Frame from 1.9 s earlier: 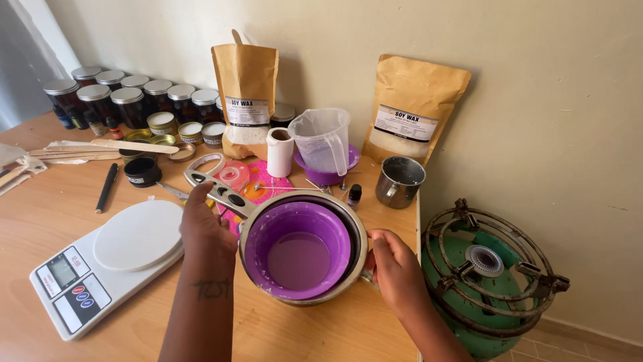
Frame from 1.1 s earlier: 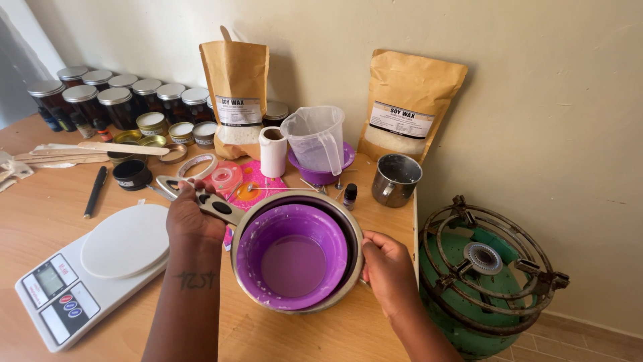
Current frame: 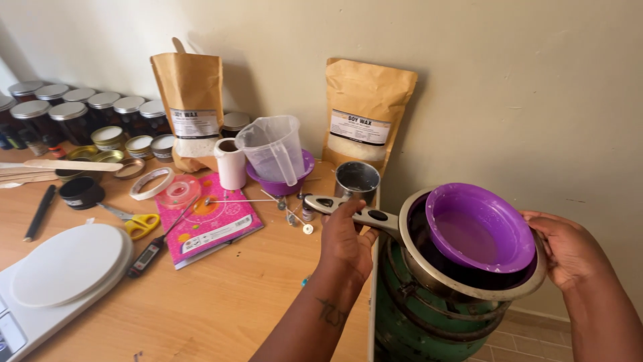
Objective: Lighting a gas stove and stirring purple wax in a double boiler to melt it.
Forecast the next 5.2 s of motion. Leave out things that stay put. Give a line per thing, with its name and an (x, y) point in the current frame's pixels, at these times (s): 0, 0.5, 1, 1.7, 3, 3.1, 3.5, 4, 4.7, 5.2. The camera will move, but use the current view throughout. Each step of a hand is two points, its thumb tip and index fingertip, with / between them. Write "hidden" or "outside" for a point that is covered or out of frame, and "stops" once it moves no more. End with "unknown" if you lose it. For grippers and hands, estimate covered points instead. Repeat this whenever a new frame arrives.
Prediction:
purple plastic bowl of wax: (479, 228) (468, 226) (459, 228) (469, 229) (477, 224) (477, 222) (470, 221) (466, 219) (467, 222) (467, 232)
left hand: (362, 206)/(342, 203) (382, 229)/(360, 221) (373, 237)/(362, 224) (366, 235)/(360, 207) (374, 232)/(369, 201) (374, 232)/(369, 200) (374, 232)/(371, 203) (372, 227)/(368, 211) (375, 223)/(367, 220) (375, 226)/(371, 230)
right hand: (525, 226)/(512, 215) (522, 220)/(514, 212) (511, 217)/(504, 212) (508, 216)/(499, 209) (523, 223)/(516, 216) (525, 223)/(519, 215) (523, 225)/(515, 216) (524, 222)/(516, 216) (530, 230)/(527, 227) (549, 250)/(544, 246)

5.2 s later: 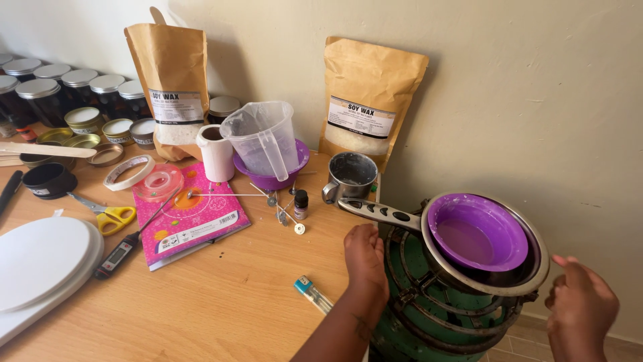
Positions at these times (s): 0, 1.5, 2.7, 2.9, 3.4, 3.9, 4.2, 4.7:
flat wooden stirring stick: (45, 149) (45, 149) (45, 149) (33, 148) (104, 132) (256, 208) (293, 202) (432, 219)
left hand: (373, 229)/(368, 233) (278, 252)/(264, 272) (158, 182)/(146, 176) (123, 169)/(109, 157) (141, 160)/(152, 157) (282, 277)/(292, 268) (253, 272)/(267, 260) (336, 263)/(343, 251)
right hand: (565, 263)/(560, 258) (309, 257)/(301, 250) (247, 271)/(261, 239) (252, 265)/(257, 240) (257, 261)/(260, 242) (282, 264)/(280, 261) (306, 259)/(306, 253) (460, 253)/(460, 246)

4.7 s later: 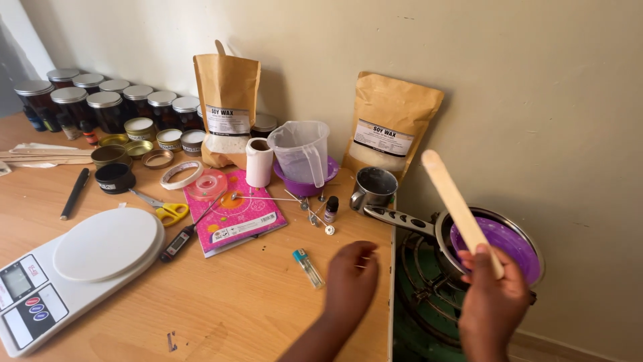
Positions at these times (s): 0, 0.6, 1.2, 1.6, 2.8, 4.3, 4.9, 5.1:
flat wooden stirring stick: (462, 214) (543, 235) (518, 238) (515, 248) (524, 244) (519, 250) (531, 264) (523, 261)
left hand: (373, 257)/(378, 247) (435, 229)/(441, 242) (466, 240)/(451, 232) (465, 237)/(452, 239) (466, 234)/(459, 229) (463, 232)/(460, 233) stops
right hand: (479, 249)/(479, 244) (581, 248)/(570, 251) (572, 259)/(556, 255) (574, 270)/(559, 270) (535, 266)/(535, 261) (513, 277)/(516, 272) (535, 285)/(536, 279) (533, 278)/(538, 273)

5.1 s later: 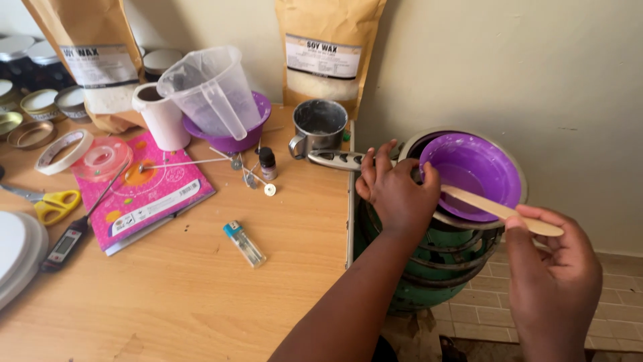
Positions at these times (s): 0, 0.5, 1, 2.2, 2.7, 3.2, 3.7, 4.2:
purple plastic bowl of wax: (470, 177) (468, 179) (465, 177) (465, 176) (464, 173) (462, 175) (458, 175) (457, 173)
right hand: (513, 219)/(519, 211) (518, 214)/(521, 212) (527, 212)/(522, 212) (505, 213)/(508, 205) (501, 210)/(503, 205) (519, 212)/(521, 210) (511, 204)/(506, 202) (518, 213)/(512, 213)

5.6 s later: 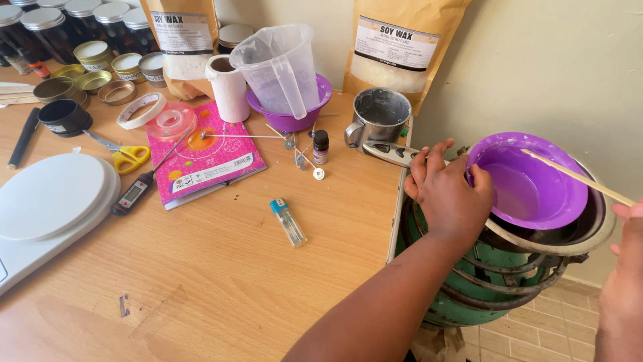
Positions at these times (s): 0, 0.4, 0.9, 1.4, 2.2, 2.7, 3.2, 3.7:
left hand: (470, 172)/(474, 166) (469, 173)/(473, 166) (466, 172)/(474, 170) (464, 173)/(472, 176) (464, 173)/(471, 175) (464, 171)/(470, 174) (465, 171)/(470, 177) (464, 171)/(471, 180)

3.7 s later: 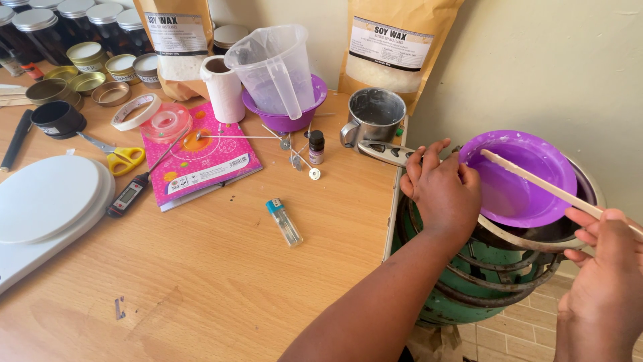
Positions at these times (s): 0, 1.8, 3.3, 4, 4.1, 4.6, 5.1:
flat wooden stirring stick: (562, 193) (594, 203) (557, 218) (558, 211) (558, 211) (553, 224) (548, 221)
left hand: (459, 170)/(466, 178) (459, 170)/(465, 172) (465, 170)/(470, 171) (468, 172)/(471, 164) (468, 171)/(471, 163) (468, 171)/(470, 160) (465, 170)/(470, 166)
right hand: (612, 217)/(598, 213) (636, 247)/(619, 231) (592, 228)/(582, 209) (591, 225)/(589, 207) (590, 224)/(586, 208) (583, 237)/(582, 220) (575, 235)/(569, 229)

